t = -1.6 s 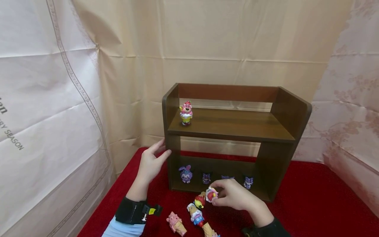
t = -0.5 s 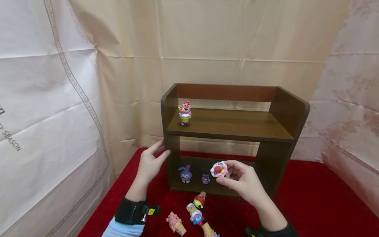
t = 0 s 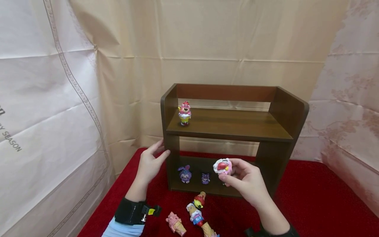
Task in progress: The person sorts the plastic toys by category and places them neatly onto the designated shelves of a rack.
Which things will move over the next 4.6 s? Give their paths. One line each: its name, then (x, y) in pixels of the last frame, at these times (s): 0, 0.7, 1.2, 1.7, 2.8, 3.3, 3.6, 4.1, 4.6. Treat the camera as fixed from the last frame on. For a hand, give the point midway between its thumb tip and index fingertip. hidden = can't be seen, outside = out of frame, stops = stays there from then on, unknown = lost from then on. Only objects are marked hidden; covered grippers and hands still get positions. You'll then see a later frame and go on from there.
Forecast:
pink and white ice cream toy with yellow cone: (223, 167) (225, 166) (225, 158) (227, 145) (225, 120) (223, 114) (217, 112) (211, 115) (209, 117)
right hand: (223, 171) (225, 170) (224, 161) (226, 148) (223, 122) (221, 114) (217, 111) (211, 113) (211, 115)

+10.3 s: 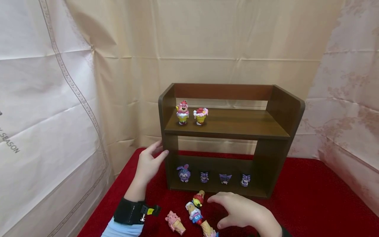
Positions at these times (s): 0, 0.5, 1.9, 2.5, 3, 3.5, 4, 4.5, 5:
blue Stitch ice cream cone toy with pink cream: (208, 230) (208, 230) (207, 229) (207, 230) (208, 224) (210, 215) (210, 206) (212, 202) (214, 196)
right hand: (213, 215) (211, 221) (205, 232) (205, 232) (205, 224) (208, 212) (210, 205) (210, 203) (213, 198)

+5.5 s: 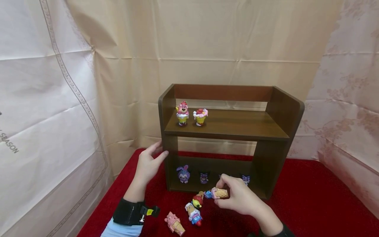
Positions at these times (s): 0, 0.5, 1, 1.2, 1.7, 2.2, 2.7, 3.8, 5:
blue Stitch ice cream cone toy with pink cream: (216, 194) (218, 187) (219, 182) (220, 180) (223, 178) (226, 172) (230, 156) (231, 116) (221, 114)
right hand: (217, 195) (215, 187) (218, 183) (220, 181) (222, 176) (226, 170) (231, 155) (232, 114) (222, 112)

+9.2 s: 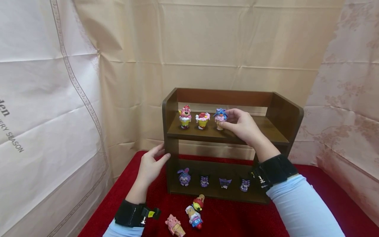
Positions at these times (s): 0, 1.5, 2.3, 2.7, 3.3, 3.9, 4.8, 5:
right hand: (222, 119) (222, 150) (213, 175) (205, 187) (202, 202) (199, 216) (197, 221) (197, 222)

